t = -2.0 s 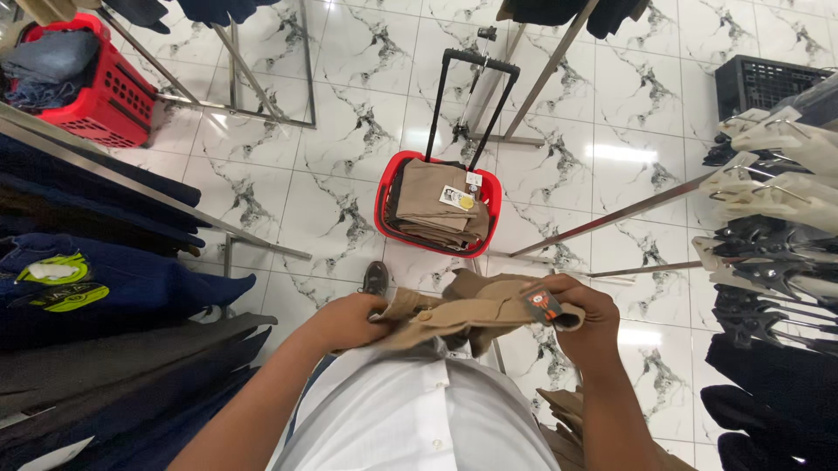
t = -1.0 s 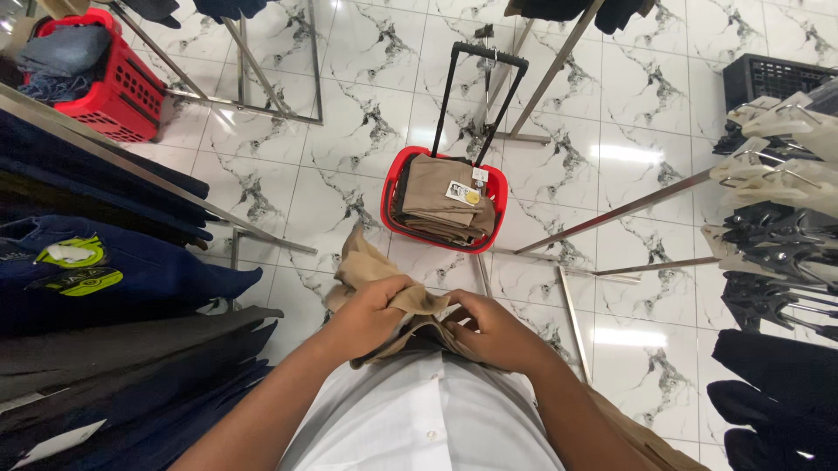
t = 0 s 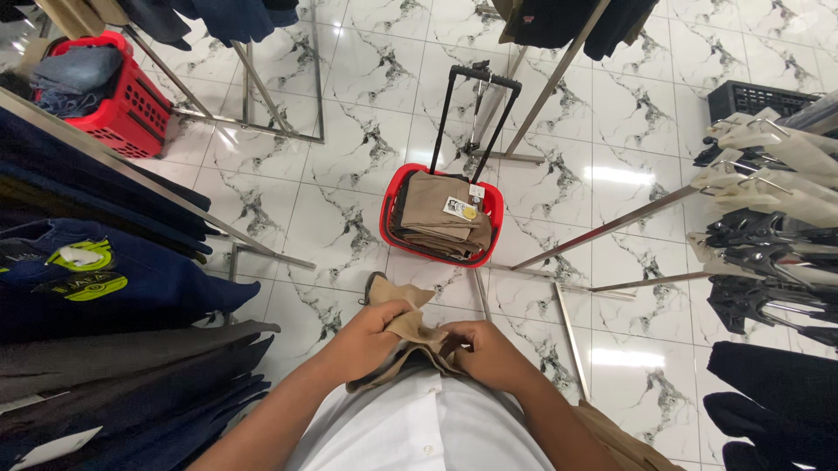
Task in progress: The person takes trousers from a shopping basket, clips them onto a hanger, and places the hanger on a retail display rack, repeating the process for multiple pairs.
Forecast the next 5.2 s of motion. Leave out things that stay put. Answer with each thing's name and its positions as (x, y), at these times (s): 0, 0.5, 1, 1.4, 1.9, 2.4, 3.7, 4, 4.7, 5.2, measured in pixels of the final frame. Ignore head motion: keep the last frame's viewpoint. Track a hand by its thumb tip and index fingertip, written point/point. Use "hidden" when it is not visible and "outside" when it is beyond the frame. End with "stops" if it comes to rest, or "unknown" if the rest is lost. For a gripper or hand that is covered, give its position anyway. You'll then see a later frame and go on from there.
khaki trousers: (412, 338) (391, 327) (342, 288) (334, 272) (355, 268) (362, 195) (355, 220) (361, 205) (341, 112) (375, 82)
black and metal clip hanger: (479, 99) (479, 99) (479, 99) (479, 99) (479, 99) (479, 99) (479, 99) (479, 99) (485, 108) (488, 115)
left hand: (400, 327)/(410, 339) (380, 313)/(388, 317) (319, 254)/(330, 251) (271, 231)/(281, 222) (256, 268)/(260, 266) (239, 238)/(253, 243) (241, 172)/(258, 182) (267, 146)/(284, 167) (298, 117)/(299, 133) (322, 85)/(335, 104)
right hand: (458, 355)/(426, 345) (425, 365)/(416, 347) (379, 306)/(387, 296) (427, 295)/(426, 283) (463, 264)/(463, 258) (461, 244)/(462, 248) (500, 206)/(487, 192) (500, 195)/(488, 184) (467, 131)/(459, 142) (478, 141)/(471, 149)

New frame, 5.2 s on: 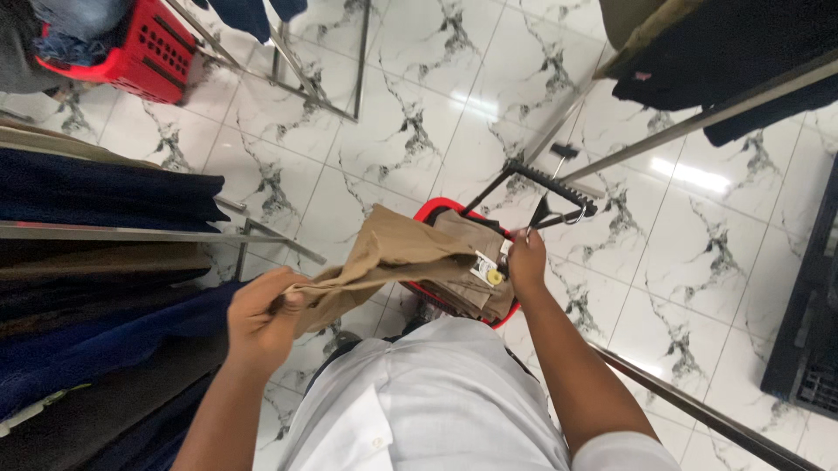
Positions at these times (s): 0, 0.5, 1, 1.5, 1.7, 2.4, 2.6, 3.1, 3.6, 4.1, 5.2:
khaki trousers: (380, 262) (350, 295) (275, 396) outside outside outside outside outside outside outside outside
black and metal clip hanger: (542, 212) (512, 277) (345, 437) outside outside outside outside outside outside outside outside
left hand: (297, 285)/(319, 286) (315, 277)/(327, 293) (273, 367)/(293, 343) (201, 439)/(165, 449) (192, 431)/(212, 432) outside/(231, 468) outside outside outside outside outside
right hand: (522, 229)/(511, 233) (511, 298)/(500, 298) (388, 432)/(388, 456) outside outside outside outside outside outside outside outside/(404, 467)

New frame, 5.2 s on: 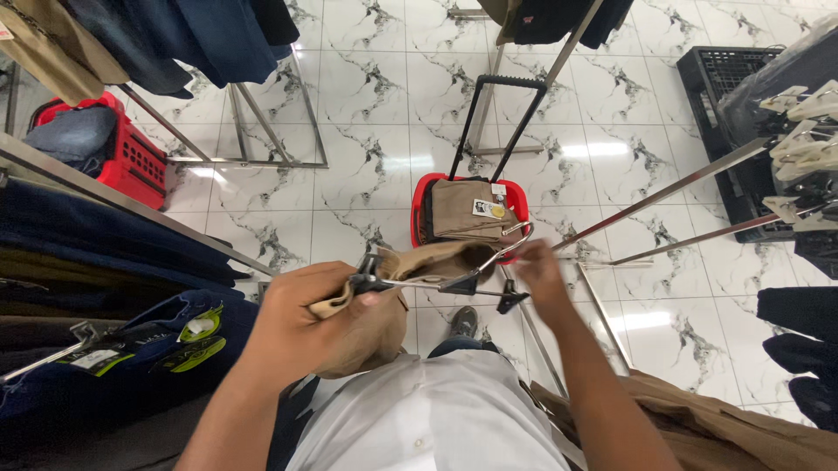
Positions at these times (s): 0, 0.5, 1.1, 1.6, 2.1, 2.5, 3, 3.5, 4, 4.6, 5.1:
khaki trousers: (386, 301) (364, 309) (373, 300) (367, 291) (384, 289) (413, 284) (395, 278) (444, 315) (453, 319) stops
black and metal clip hanger: (456, 283) (444, 281) (383, 242) (384, 251) (372, 260) (393, 281) (375, 293) (350, 288) (379, 278) (374, 296) (375, 303)
left hand: (377, 294)/(365, 311) (309, 292)/(299, 306) (252, 258)/(258, 290) (249, 265)/(258, 277) (280, 261)/(276, 249) (432, 299)/(404, 246) (451, 317)/(454, 269) (407, 285)/(418, 260) (443, 285)/(448, 253) (460, 306)/(447, 282) (449, 306)/(444, 281)
right hand: (512, 262)/(518, 255) (462, 258)/(455, 254) (519, 260)/(511, 258) (526, 273)/(499, 253) (481, 288)/(476, 280) (450, 306)/(462, 294) (438, 314)/(451, 299) (486, 319)/(487, 306) (484, 313)/(495, 315) (485, 306)/(495, 298) (488, 297)/(502, 303)

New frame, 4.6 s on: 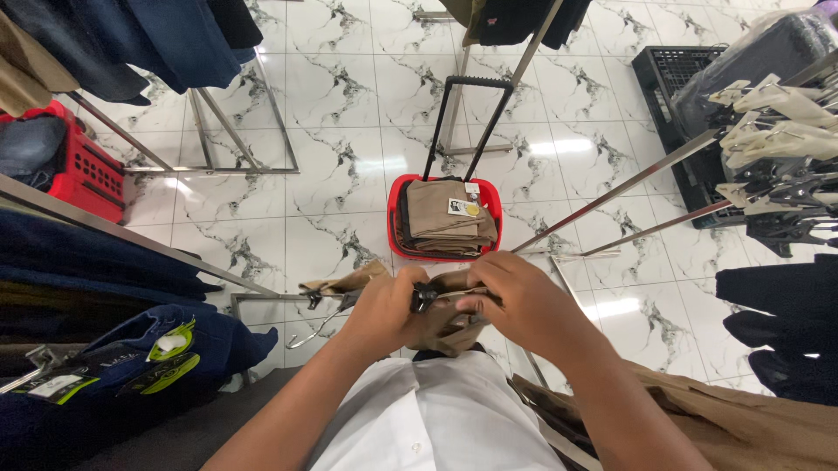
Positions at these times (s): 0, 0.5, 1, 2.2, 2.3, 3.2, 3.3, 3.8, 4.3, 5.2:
khaki trousers: (443, 317) (440, 317) (442, 315) (442, 318) (443, 318) (445, 313) (446, 309) (458, 301) (452, 293) (415, 272)
black and metal clip hanger: (354, 298) (355, 305) (367, 282) (378, 286) (379, 285) (392, 275) (395, 270) (413, 253) (428, 251) (402, 235)
left hand: (441, 303)/(427, 281) (430, 303)/(424, 280) (427, 295)/(423, 267) (440, 289)/(434, 278) (436, 287)/(434, 277) (361, 289)/(368, 246) (271, 256)/(281, 227) (367, 250)/(363, 234) (336, 243)/(345, 247) (227, 223)/(240, 232)
right hand: (465, 301)/(474, 293) (468, 293)/(482, 297) (467, 297)/(481, 302) (463, 302)/(466, 306) (464, 301)/(463, 303) (471, 285)/(483, 293) (480, 282)/(496, 295) (534, 288)/(558, 305) (582, 272)/(610, 288) (585, 255)/(605, 274)

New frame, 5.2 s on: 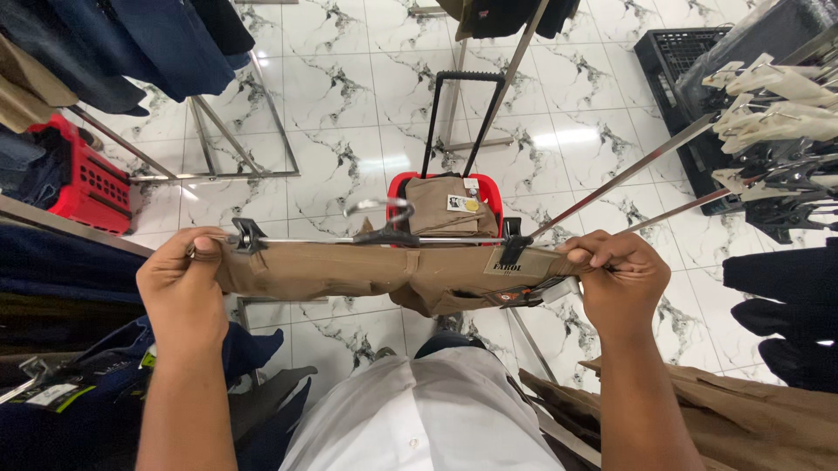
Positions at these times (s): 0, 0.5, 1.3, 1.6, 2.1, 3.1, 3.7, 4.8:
khaki trousers: (399, 272) (409, 268) (364, 319) (385, 306) (426, 294) (405, 279) (412, 227) (635, 245)
black and metal clip hanger: (385, 235) (424, 226) (409, 267) (414, 255) (427, 265) (406, 274) (451, 233) (722, 238)
left hand: (211, 230)/(225, 238) (250, 233)/(276, 249) (320, 291)/(336, 302) (290, 284)/(314, 292) (416, 286)/(424, 280) (399, 298)/(406, 297) (448, 255)/(447, 244) (606, 237)/(612, 233)
right hand: (572, 249)/(593, 267) (557, 240)/(579, 233) (407, 254)/(404, 252) (417, 244)/(416, 249) (419, 258)/(416, 262) (428, 288)/(451, 285) (509, 181)/(508, 224) (694, 227)/(717, 259)

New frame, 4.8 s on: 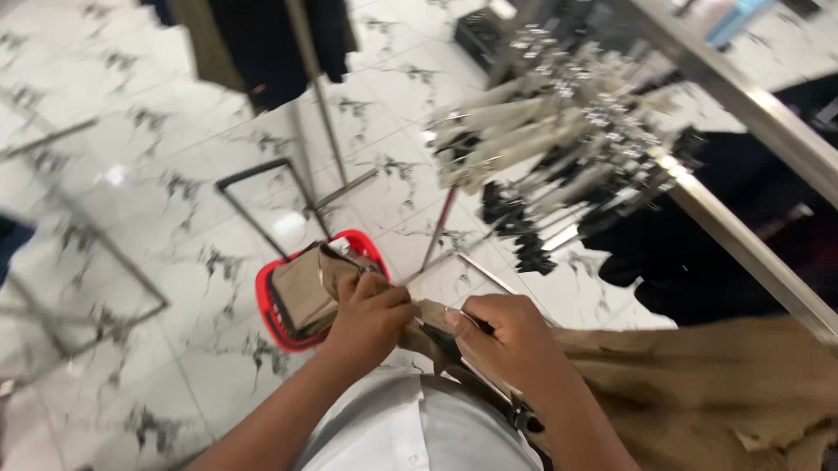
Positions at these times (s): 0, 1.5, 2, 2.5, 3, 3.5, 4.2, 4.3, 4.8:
khaki trousers: (426, 334) (677, 441) (745, 447) (704, 424) (703, 415) (632, 411) (604, 429) stops
black and metal clip hanger: (452, 347) outside outside (808, 433) (815, 427) (820, 434) stops
left hand: (413, 318)/(416, 313) outside/(758, 337) outside/(767, 332) outside/(772, 331) outside/(779, 327) (837, 349)/(769, 306) (585, 401)/(571, 387) (579, 406)/(569, 396) (536, 373)/(531, 370)
right hand: (450, 314)/(488, 333) outside (793, 470)/(767, 432) (751, 470)/(768, 452) (766, 459)/(790, 452) (573, 466)/outside outside outside outside

